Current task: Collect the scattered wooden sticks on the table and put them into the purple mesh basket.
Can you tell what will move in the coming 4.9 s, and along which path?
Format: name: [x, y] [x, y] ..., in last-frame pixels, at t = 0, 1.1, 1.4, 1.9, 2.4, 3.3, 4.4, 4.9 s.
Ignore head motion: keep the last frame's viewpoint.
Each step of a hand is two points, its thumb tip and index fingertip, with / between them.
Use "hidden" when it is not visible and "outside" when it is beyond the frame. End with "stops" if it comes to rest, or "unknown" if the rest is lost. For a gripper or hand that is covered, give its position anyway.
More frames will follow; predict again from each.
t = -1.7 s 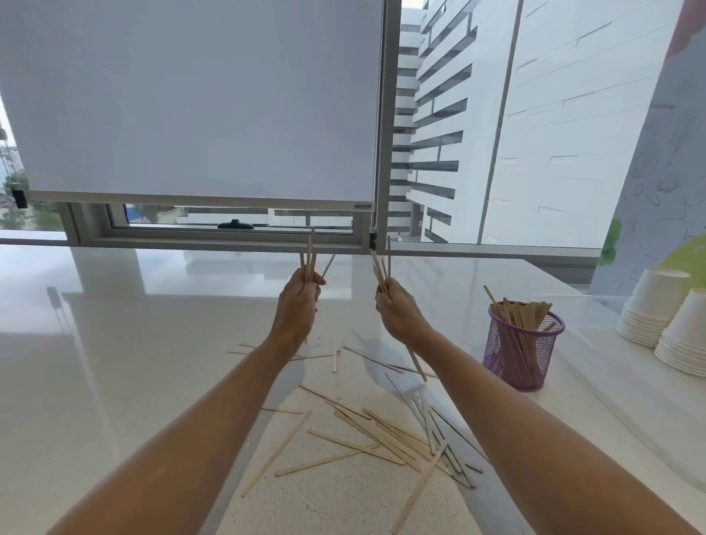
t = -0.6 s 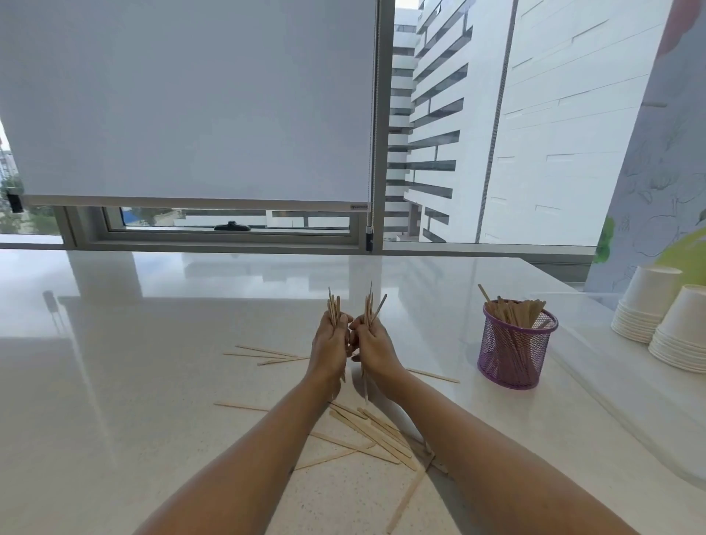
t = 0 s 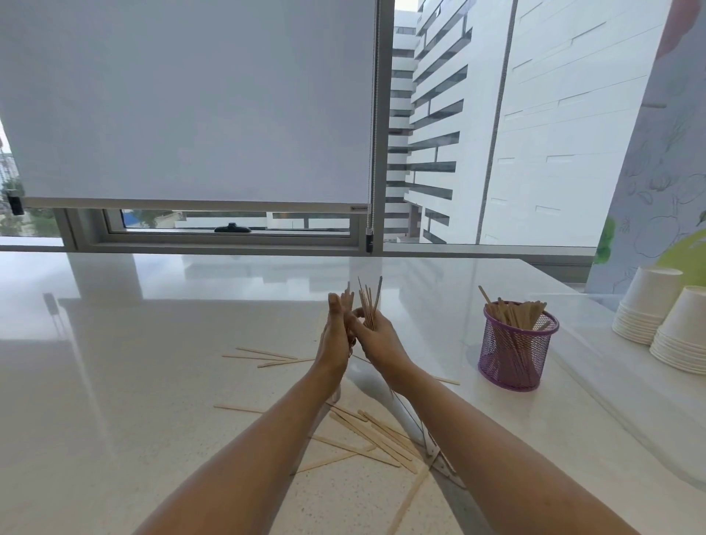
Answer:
bunch of wooden sticks: [362, 311] [386, 306] [385, 300] [367, 308] [359, 313] [361, 311] [372, 303] [452, 263]
left hand: [332, 297]/[356, 289] [330, 311]/[350, 321] [328, 314]/[356, 324] [327, 319]/[365, 320] [327, 320]/[361, 322] [334, 322]/[362, 324] [345, 318]/[372, 320] [394, 334]/[402, 347]
right hand: [341, 304]/[342, 319] [390, 284]/[379, 292] [390, 272]/[381, 281] [351, 291]/[348, 300] [378, 270]/[351, 286] [399, 269]/[351, 276] [362, 284]/[356, 289] [443, 234]/[443, 242]

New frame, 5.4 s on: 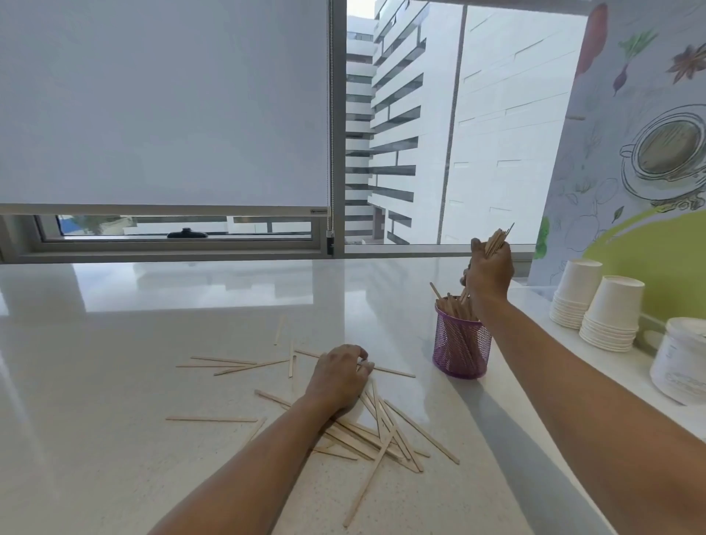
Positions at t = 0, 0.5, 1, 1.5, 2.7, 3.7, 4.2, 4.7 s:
bunch of wooden sticks: [483, 266] [461, 302] [463, 307] stops
bunch of wooden sticks: [370, 435] [370, 435] [370, 435] [370, 435] [319, 401] [308, 381] [305, 379] [320, 366]
left hand: [371, 356]/[364, 350] [368, 356]/[363, 349] [364, 352]/[363, 354] [341, 392]/[339, 374] [296, 430]/[287, 355] [252, 375]/[256, 370] [242, 367]/[252, 371] [238, 371]/[250, 370]
right hand: [474, 238]/[479, 243] [442, 262]/[446, 271] [411, 268]/[426, 267] [347, 385]/[347, 365] [332, 398]/[349, 342] [348, 378]/[343, 375] [345, 372]/[345, 380] [346, 367]/[343, 376]

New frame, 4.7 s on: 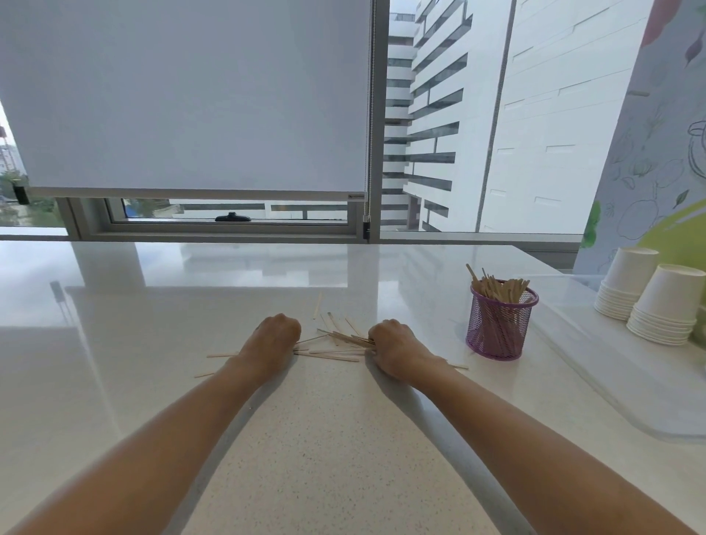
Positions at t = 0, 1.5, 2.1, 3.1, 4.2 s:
bunch of wooden sticks: [355, 341] [379, 276] [413, 267] [479, 220] hidden
left hand: [281, 340]/[292, 340] [371, 308]/[373, 296] [361, 302]/[387, 312] [424, 307]/[428, 316] [422, 342]/[413, 331]
right hand: [380, 342]/[377, 351] [373, 270]/[366, 283] [411, 253]/[396, 263] [462, 229]/[457, 229] [453, 243]/[458, 252]

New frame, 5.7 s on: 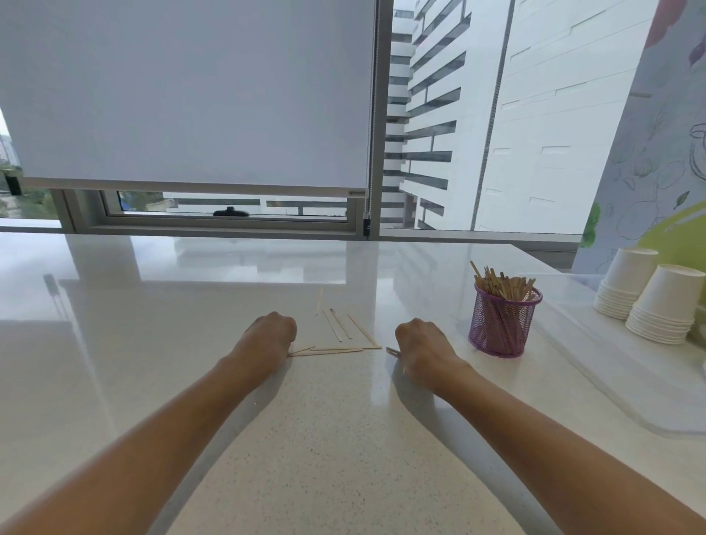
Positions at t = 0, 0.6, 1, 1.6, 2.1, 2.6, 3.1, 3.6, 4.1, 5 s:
thin bunch of wooden sticks: [314, 351] [312, 350] [314, 349] [346, 343] [386, 343] [377, 337] [377, 336] [366, 337] stops
left hand: [276, 340]/[290, 344] [286, 336]/[292, 343] [285, 338]/[294, 344] [303, 340]/[305, 337] [326, 323]/[315, 322] [319, 309]/[319, 307] [334, 307]/[337, 315] [337, 315]/[341, 315] [305, 319]/[323, 315] [302, 323]/[321, 317]
right hand: [413, 347]/[408, 350] [338, 346]/[331, 345] [346, 340]/[338, 345] [356, 354]/[358, 344] [380, 330]/[388, 325] [386, 319]/[375, 316] [389, 324]/[380, 322] [375, 328]/[372, 329] [348, 339]/[360, 339] [349, 341]/[358, 333]

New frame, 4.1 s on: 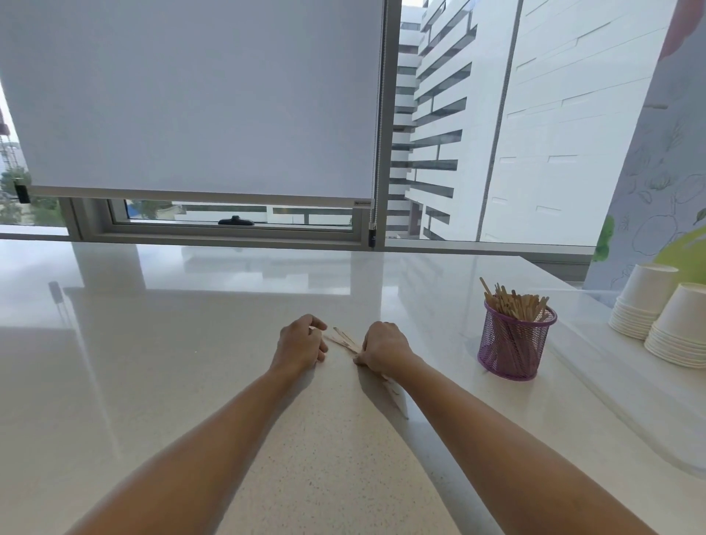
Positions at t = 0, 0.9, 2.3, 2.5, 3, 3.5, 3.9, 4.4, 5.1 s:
thin bunch of wooden sticks: [366, 357] [371, 357] [407, 313] [412, 313] [423, 308] [413, 314] [409, 316] [421, 297] [456, 276]
single wooden stick: hidden [399, 413] [399, 413] [386, 419] [400, 411] [396, 331] [405, 340] hidden hidden
left hand: [308, 336]/[326, 332] [304, 340]/[324, 334] [382, 400]/[397, 376] [377, 405]/[391, 391] [375, 396]/[373, 397] [391, 318]/[390, 326] [397, 316]/[397, 324] [358, 309]/[392, 326] [411, 312]/[422, 329]
right hand: [351, 358]/[364, 358] [352, 360]/[363, 351] [401, 288]/[392, 293] [405, 290]/[399, 295] [413, 281]/[406, 289] [405, 272]/[390, 296] [409, 275]/[398, 302] [424, 269]/[410, 289] [451, 247]/[443, 267]

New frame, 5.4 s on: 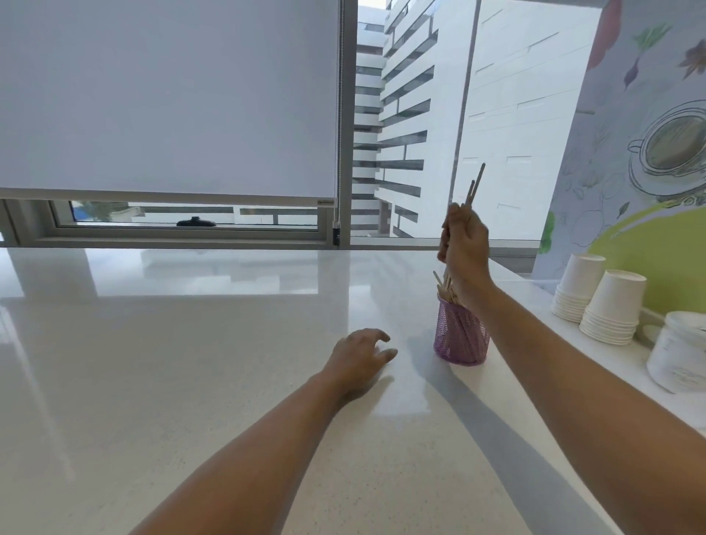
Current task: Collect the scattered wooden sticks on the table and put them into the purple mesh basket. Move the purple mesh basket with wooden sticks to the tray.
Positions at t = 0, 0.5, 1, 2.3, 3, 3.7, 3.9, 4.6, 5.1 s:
purple mesh basket: [462, 331] [462, 331] [462, 331] [453, 329] [439, 321] [339, 336] stops
thin bunch of wooden sticks: [461, 229] [477, 252] [465, 291] hidden hidden hidden hidden hidden hidden
single wooden stick: hidden hidden hidden hidden [424, 364] [424, 364] [424, 364] [412, 361] [390, 270]
left hand: [393, 346]/[386, 336] [397, 357]/[389, 340] [396, 357]/[389, 341] [315, 346]/[297, 332] [305, 344]/[288, 334] [339, 355]/[326, 315] [340, 357]/[325, 318] [347, 357]/[325, 319] [346, 356]/[324, 316]
right hand: [454, 205]/[449, 226] [463, 234]/[465, 253] [455, 248]/[451, 264] [420, 319]/[491, 284] [418, 313]/[462, 288] [319, 338]/[358, 297] [323, 340]/[352, 300] [417, 344]/[412, 349] [396, 255]/[396, 247]

